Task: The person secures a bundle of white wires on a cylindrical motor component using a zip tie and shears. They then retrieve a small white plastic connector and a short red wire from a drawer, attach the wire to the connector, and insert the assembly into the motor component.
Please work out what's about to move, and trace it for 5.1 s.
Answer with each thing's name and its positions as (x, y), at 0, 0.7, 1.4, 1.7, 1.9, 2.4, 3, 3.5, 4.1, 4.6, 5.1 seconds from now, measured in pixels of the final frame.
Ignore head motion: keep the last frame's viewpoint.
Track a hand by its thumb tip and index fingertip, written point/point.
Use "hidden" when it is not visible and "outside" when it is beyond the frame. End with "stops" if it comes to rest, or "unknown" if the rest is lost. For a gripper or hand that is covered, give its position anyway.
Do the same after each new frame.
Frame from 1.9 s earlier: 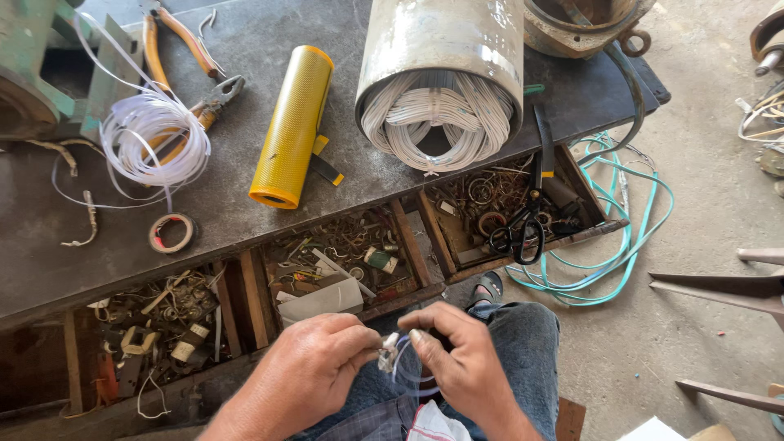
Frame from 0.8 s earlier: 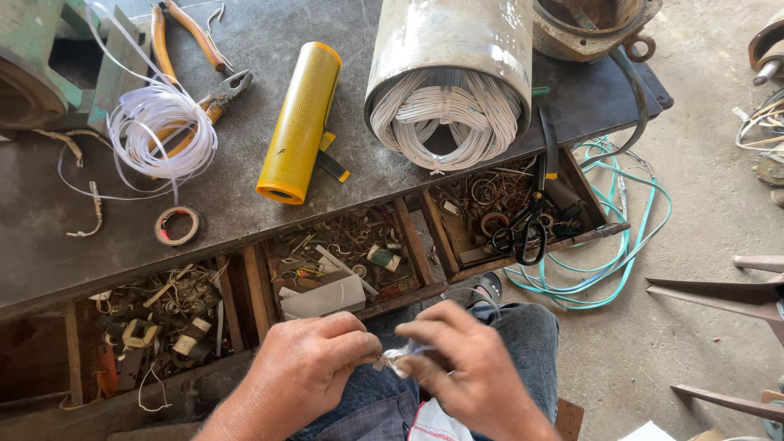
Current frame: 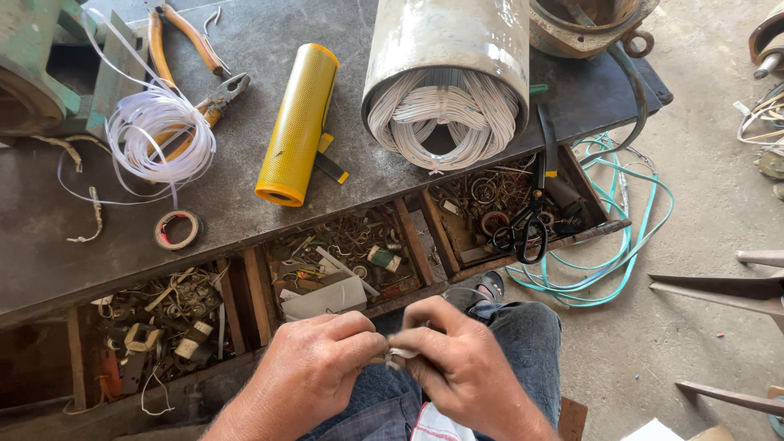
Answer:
white cloth tape strip: (399, 354) (386, 356) (412, 310) (378, 325) (372, 329) (425, 285) (373, 293) (309, 261) (270, 248) stops
translucent plastic tie strip: (458, 292) (455, 280) (442, 308) (406, 293) (409, 293) (421, 325) (408, 325) (444, 315) (411, 325) (439, 327) (473, 307)
short red wire: hidden hidden hidden hidden hidden (268, 314) (356, 374) hidden hidden (342, 395) (328, 392)
left hand: (364, 364)/(378, 350) (359, 360)/(373, 349) (372, 356)/(372, 345) (370, 343)/(368, 333) (361, 336)/(358, 330) (184, 280)/(193, 272) (336, 323)/(349, 317) (263, 266)/(277, 263) (397, 367)/(401, 369) (352, 336)/(363, 343) (337, 334)/(348, 339)
right hand: (410, 365)/(400, 339) (399, 356)/(391, 331) (468, 325)/(471, 305) (382, 352)/(382, 324) (378, 368)/(376, 364) (426, 279)/(431, 280) (406, 316)/(400, 280) (488, 292)/(474, 256) (420, 309)/(413, 285) (505, 276)/(504, 253) (591, 280)/(596, 266)

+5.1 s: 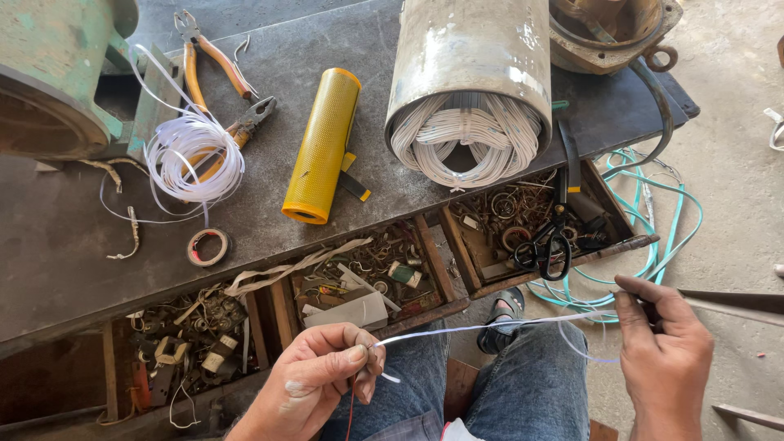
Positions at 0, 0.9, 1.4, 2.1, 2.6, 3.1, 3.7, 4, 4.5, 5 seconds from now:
white cloth tape strip: (294, 267) (294, 267) (302, 269) (352, 327) (356, 330) (355, 332) (357, 332) (345, 328) (311, 288) (322, 290)
translucent plastic tie strip: (496, 325) (361, 367) (439, 354) (410, 337) (423, 346) (423, 348) (430, 342) (349, 367) (429, 371) (447, 377)
short red wire: (350, 410) (336, 405) (319, 367) hidden hidden hidden hidden hidden (394, 379) (427, 350)
left hand: (359, 351)/(370, 356) (315, 326)/(322, 320) (313, 302)/(319, 301) (356, 367)/(364, 361) (361, 374)/(366, 367) (362, 373)/(365, 364) (362, 377)/(363, 369) (362, 381)/(360, 366) (316, 327)/(278, 272) (275, 315)/(281, 289)
right hand: (619, 298)/(624, 283) (424, 372)/(414, 351) (457, 346)/(452, 333) (392, 369)/(394, 360) (389, 371)/(396, 363) (390, 372)/(395, 364) (380, 374)/(379, 361) (363, 386)/(358, 348) (431, 402)/(429, 391) (485, 362)/(475, 357)

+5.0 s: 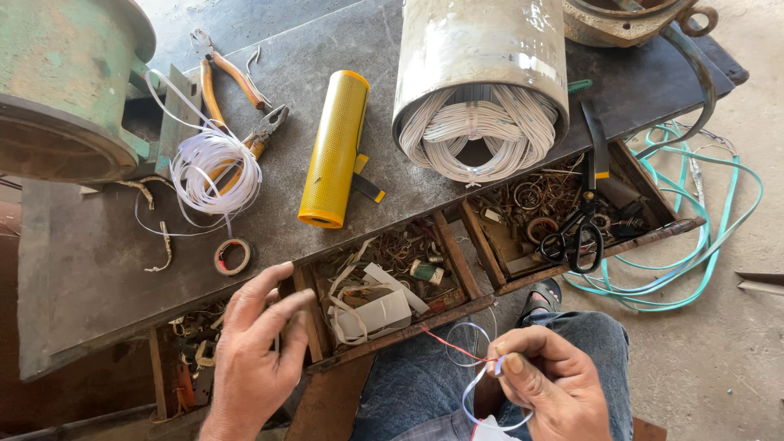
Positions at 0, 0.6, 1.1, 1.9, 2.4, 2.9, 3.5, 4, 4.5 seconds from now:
translucent plastic tie strip: (475, 374) (469, 354) (489, 353) (470, 361) (485, 367) (482, 317) (533, 323) (571, 345) (555, 340)
short red wire: (453, 347) (445, 371) (432, 354) (439, 307) (460, 254) (480, 200) (722, 232) (732, 245) outside
left hand: (301, 318)/(305, 293) (427, 381)/(424, 368) (413, 368)/(409, 353) (431, 312)/(424, 297) (438, 316)/(442, 303) (466, 347)/(456, 333) (453, 390)/(447, 384) (456, 355)/(454, 313) (497, 362)/(505, 375)
right hand: (514, 358)/(503, 352) (514, 334)/(505, 333) (520, 375)/(540, 351) (456, 315)/(436, 309) (457, 309)/(439, 311) (525, 260)/(507, 255) (648, 268)/(624, 261) (643, 277)/(621, 268) (686, 278)/(663, 268)

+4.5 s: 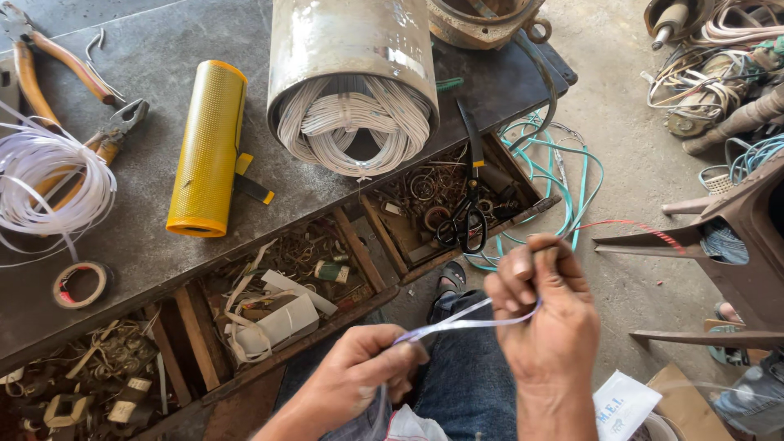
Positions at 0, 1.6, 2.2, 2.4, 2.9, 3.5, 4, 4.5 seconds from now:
translucent plastic tie strip: (459, 323) (444, 326) (476, 268) (455, 256) (460, 213) hidden hidden hidden
short red wire: (626, 223) hidden hidden (372, 294) hidden hidden hidden hidden
left hand: (411, 354)/(420, 365) (360, 351)/(363, 341) (367, 310)/(362, 293) (357, 301)/(351, 291) (294, 245)/(288, 231) (297, 244)/(298, 234) (304, 249)/(304, 242) (282, 219)/(282, 210)
right hand: (555, 251)/(538, 245) (513, 250)/(500, 238) (392, 310)/(383, 290) (383, 301)/(386, 287) (382, 176)/(388, 178) (381, 159)/(384, 153) (368, 153)/(371, 151) (358, 156)/(359, 153)

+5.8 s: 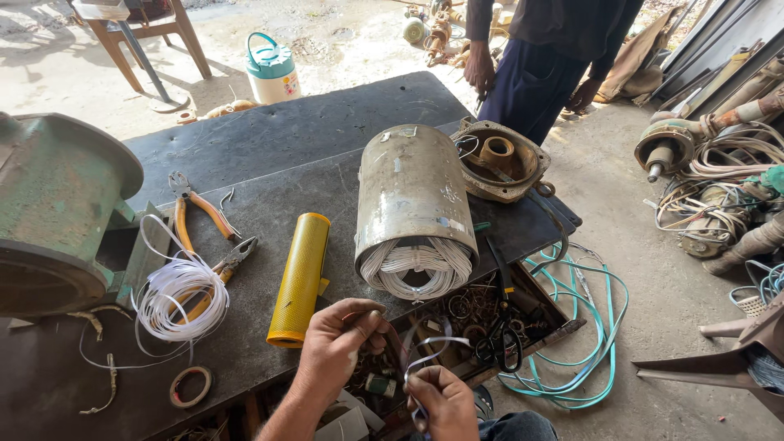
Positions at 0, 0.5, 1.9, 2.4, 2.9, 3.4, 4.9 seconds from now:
translucent plastic tie strip: (431, 353) (405, 363) (415, 339) (457, 289) (472, 293) (450, 303) (366, 301)
short red wire: (410, 332) (409, 335) hidden hidden hidden hidden (331, 355)
left hand: (378, 319)/(385, 314) (368, 311)/(375, 310) (362, 331)/(365, 328) (362, 322)/(365, 318) (359, 273)/(357, 272) (352, 266)/(349, 280) (327, 409)/(327, 428)
right hand: (412, 375)/(413, 378) (401, 363)/(402, 356) (413, 285)/(417, 285) (396, 279)/(398, 276) (401, 284)/(406, 275) (383, 286)/(392, 279) (388, 316)/(405, 289)

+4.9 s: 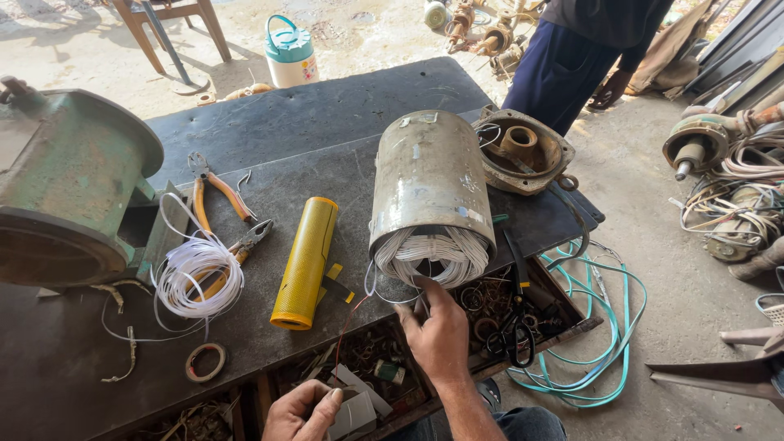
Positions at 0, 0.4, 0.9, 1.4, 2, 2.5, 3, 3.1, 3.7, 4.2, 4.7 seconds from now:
translucent plastic tie strip: (377, 288) (371, 280) (376, 278) (376, 277) (371, 281) (368, 279) (364, 295) (361, 299) (371, 328) (385, 300) (316, 377)
short red wire: (341, 339) (348, 345) hidden hidden (370, 351) (369, 359) hidden hidden hidden hidden hidden
left hand: (335, 391)/(335, 410) (345, 396)/(345, 409) (354, 365)/(334, 339) (389, 316)/(384, 298) (375, 322)/(375, 298) (374, 325)/(374, 307) (362, 356)/(367, 344) (357, 361)/(360, 354) (358, 414)/(350, 361) (362, 382)/(365, 345) outside/(205, 438)
right hand: (399, 304)/(417, 278) (381, 300)/(378, 274) (382, 302)/(380, 288) (387, 308)/(380, 292) (402, 295)/(407, 282) (417, 272)/(432, 274) (409, 286)/(419, 275) (410, 282)/(417, 271) (353, 340)/(358, 352) (363, 347)/(367, 348) (400, 324)/(411, 330)

